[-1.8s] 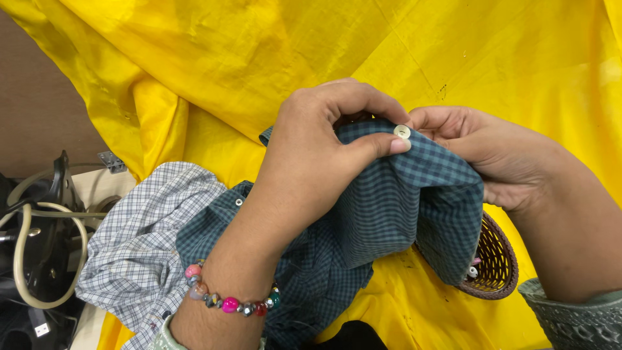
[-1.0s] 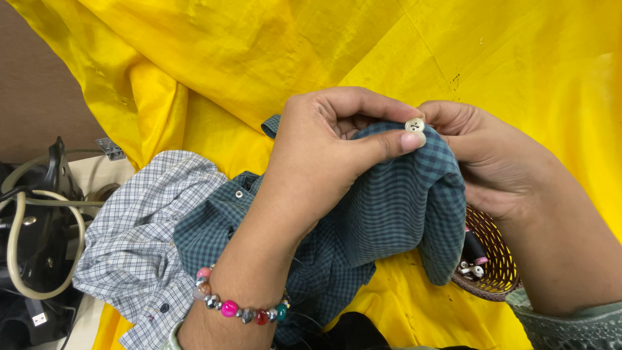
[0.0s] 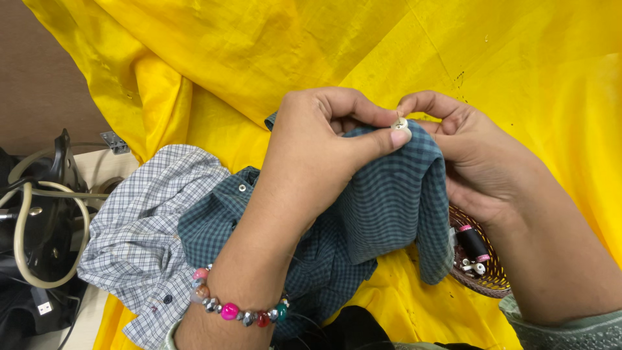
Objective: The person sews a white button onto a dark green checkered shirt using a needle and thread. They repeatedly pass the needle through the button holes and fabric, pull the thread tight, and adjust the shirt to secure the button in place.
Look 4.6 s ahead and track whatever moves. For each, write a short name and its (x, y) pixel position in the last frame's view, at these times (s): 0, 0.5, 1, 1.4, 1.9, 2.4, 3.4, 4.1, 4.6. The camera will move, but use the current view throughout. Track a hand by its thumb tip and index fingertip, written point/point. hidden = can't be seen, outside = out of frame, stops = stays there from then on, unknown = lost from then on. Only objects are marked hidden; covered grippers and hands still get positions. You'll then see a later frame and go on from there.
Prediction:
dark green checkered shirt: (350, 214) (343, 222) (341, 213) (322, 213) (292, 216) (302, 216) (354, 191) (352, 191) (329, 188)
white button: (400, 124) (398, 152) (368, 154) (347, 179) (322, 166) hidden hidden (391, 149) (364, 150)
sewing needle with black thread: (398, 115) (397, 149) hidden hidden hidden hidden hidden (395, 134) (365, 144)
left hand: (404, 137)/(392, 125) (396, 158)/(396, 147) (375, 162)/(372, 147) (350, 184)/(351, 171) (328, 169)/(326, 159) (340, 166)/(338, 156) (387, 151)/(384, 143) (393, 156)/(394, 149) (364, 154)/(365, 144)
right hand: (413, 128)/(403, 115) (404, 158)/(384, 154) (397, 163)/(392, 155) (349, 184)/(348, 174) (327, 162)/(324, 157) (337, 165)/(336, 162) (389, 142)/(392, 135) (399, 131)/(403, 130) (373, 146)/(376, 140)

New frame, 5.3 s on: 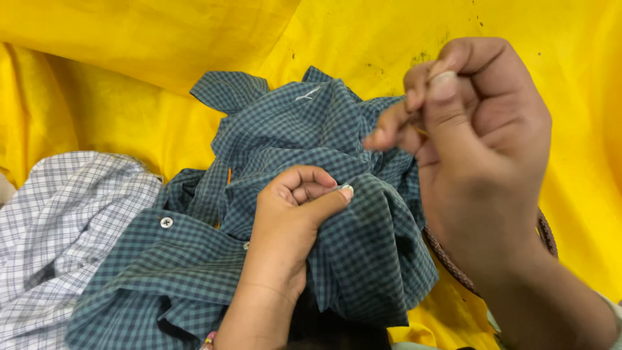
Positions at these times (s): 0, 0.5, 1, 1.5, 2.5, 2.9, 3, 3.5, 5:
dark green checkered shirt: (321, 228) (282, 217) (285, 261) (321, 317) outside outside outside (313, 341) (307, 309)
white button: (347, 189) (260, 173) (294, 209) (389, 193) (387, 215) (384, 230) (381, 234) hidden (327, 217)
sewing needle with black thread: (432, 78) (601, 43) hidden hidden (401, 226) (413, 257) hidden hidden hidden
left hand: (346, 190)/(333, 180) (265, 176)/(254, 162) (292, 215)/(287, 190) (381, 205)/(363, 160) (375, 218)/(352, 190) (368, 223)/(346, 203) (356, 219)/(340, 203) (406, 222)/(355, 180) (320, 227)/(320, 212)
right hand: (436, 86)/(437, 85) outside/(621, 37) outside (432, 201)/(411, 161) (411, 228)/(421, 231) (434, 256)/(442, 271) (436, 259)/(448, 274) (446, 227)/(456, 241) (338, 196)/(329, 176)

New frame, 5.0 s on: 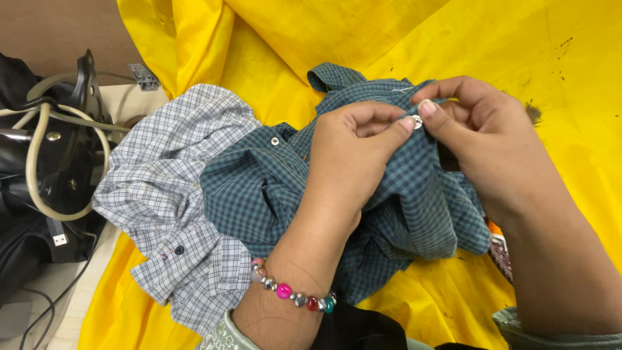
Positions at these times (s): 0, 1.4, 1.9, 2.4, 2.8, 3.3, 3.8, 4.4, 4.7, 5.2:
dark green checkered shirt: (374, 199) (411, 230) (415, 228) (318, 188) (322, 187) (316, 188) (320, 185) (325, 186) (332, 182) (323, 187)
white button: (416, 122) (452, 109) (454, 115) (456, 134) (442, 145) (428, 156) (428, 159) (462, 184) (458, 177) (447, 157)
sewing needle with black thread: hidden (451, 117) (453, 121) (454, 136) (449, 156) hidden hidden hidden hidden (455, 170)
left hand: (411, 123)/(410, 122) (443, 109)/(440, 98) (450, 111)/(447, 103) (449, 135)/(447, 136) (445, 153)/(441, 164) (420, 158)/(422, 152) (425, 156)/(423, 154) (462, 172)/(458, 167) (459, 164)/(455, 157) (449, 145)/(444, 145)
right hand: (427, 111)/(421, 105) (467, 136)/(458, 128) (470, 137)/(454, 129) (472, 142)/(457, 144) (463, 158)/(457, 163) (435, 160)/(437, 165) (438, 153)/(437, 159) (465, 158)/(441, 165) (470, 165)/(458, 167) (471, 182)/(463, 160)

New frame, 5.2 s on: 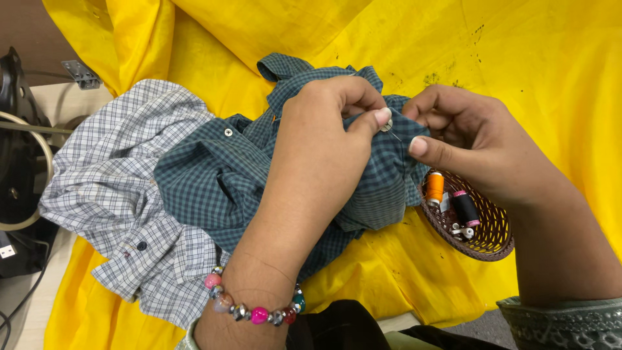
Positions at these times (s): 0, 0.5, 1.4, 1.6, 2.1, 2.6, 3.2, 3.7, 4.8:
dark green checkered shirt: (267, 165) (360, 179) (362, 178) (359, 179) (270, 168) (271, 167) (273, 164) (276, 157) (331, 183)
white button: (386, 123) (394, 114) (391, 111) (395, 98) (415, 128) (425, 145) (415, 128) (432, 148) hidden
sewing needle with black thread: (395, 135) (402, 126) hidden hidden hidden hidden hidden (427, 105) (497, 86)
left hand: (386, 110)/(383, 112) (394, 103)/(388, 102) (388, 100)/(381, 99) (389, 96)/(384, 97) (412, 120)/(413, 109) (423, 138)/(429, 124) (413, 125)/(415, 117) (431, 138)/(432, 129) (400, 141)/(399, 129)
right hand: (411, 147)/(403, 128) (414, 131)/(403, 121) (398, 122)/(395, 118) (399, 116)/(397, 109) (428, 90)/(396, 109) (417, 127)/(394, 124) (409, 123)/(384, 125) (435, 101)/(424, 94) (507, 80)/(504, 82)

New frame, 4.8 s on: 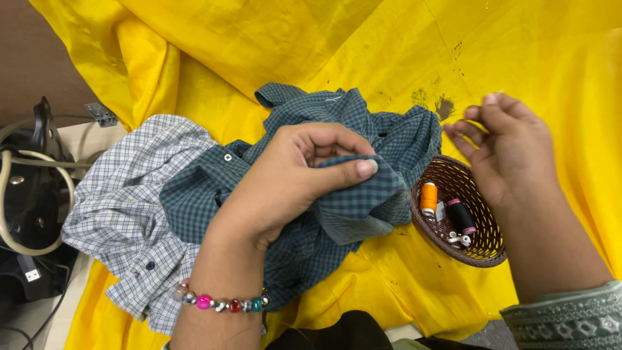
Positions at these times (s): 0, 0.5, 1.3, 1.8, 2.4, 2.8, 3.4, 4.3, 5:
dark green checkered shirt: (316, 209) (324, 217) (316, 200) (325, 199) (328, 194) (326, 196) (324, 196) (328, 196) (258, 183)
white button: hidden hidden (374, 104) (391, 99) (392, 99) (397, 99) (393, 101) (374, 119) (366, 147)
sewing needle with black thread: (476, 106) (374, 122) (384, 80) (420, 64) hidden hidden hidden (374, 115) (433, 104)
left hand: (372, 171)/(374, 159) (372, 169)/(362, 151) (364, 90)/(368, 87) (382, 94)/(381, 85) (379, 93)/(384, 83) (384, 96)/(390, 86) (381, 95)/(386, 86) (366, 114)/(361, 112) (360, 142)/(352, 138)
right hand: (485, 100)/(483, 102) (373, 134)/(367, 136) (397, 82)/(391, 81) (425, 64)/(425, 58) (417, 106)/(404, 91) (411, 103)/(398, 90) (413, 106)/(404, 92) (381, 123)/(388, 110) (416, 87)/(424, 91)

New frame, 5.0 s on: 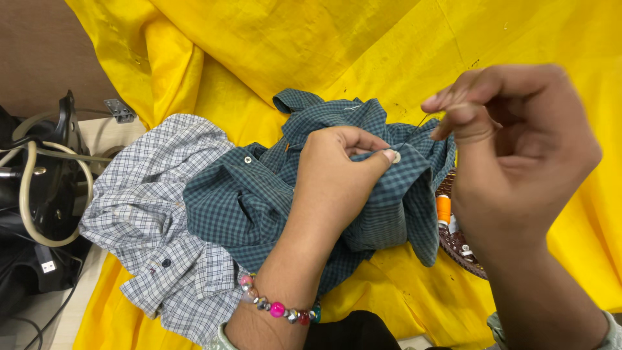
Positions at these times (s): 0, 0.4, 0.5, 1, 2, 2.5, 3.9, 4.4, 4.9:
dark green checkered shirt: (287, 185) (311, 198) (306, 198) (310, 201) (348, 204) (274, 188) (337, 230) (317, 204) (317, 214)
white button: (396, 157) (294, 134) (279, 134) (316, 121) (385, 104) (394, 115) (427, 154) (379, 126) (383, 137)
sewing needle with black thread: (481, 114) (515, 68) (548, 53) (413, 132) (391, 115) (395, 124) (431, 104) (515, 103) (511, 100)
left hand: (391, 151)/(381, 147) (292, 131)/(286, 132) (279, 131)/(274, 132) (312, 122)/(310, 120) (378, 101)/(374, 95) (382, 112)/(388, 108) (415, 150)/(420, 139) (367, 127)/(371, 115) (373, 134)/(377, 125)
right hand: (465, 97)/(473, 101) (525, 70)/(523, 80) (551, 63)/(551, 79) (425, 119)/(414, 129) (403, 131)/(394, 130) (408, 134)/(398, 136) (446, 94)/(437, 100) (524, 110)/(523, 104) (517, 96)/(521, 92)

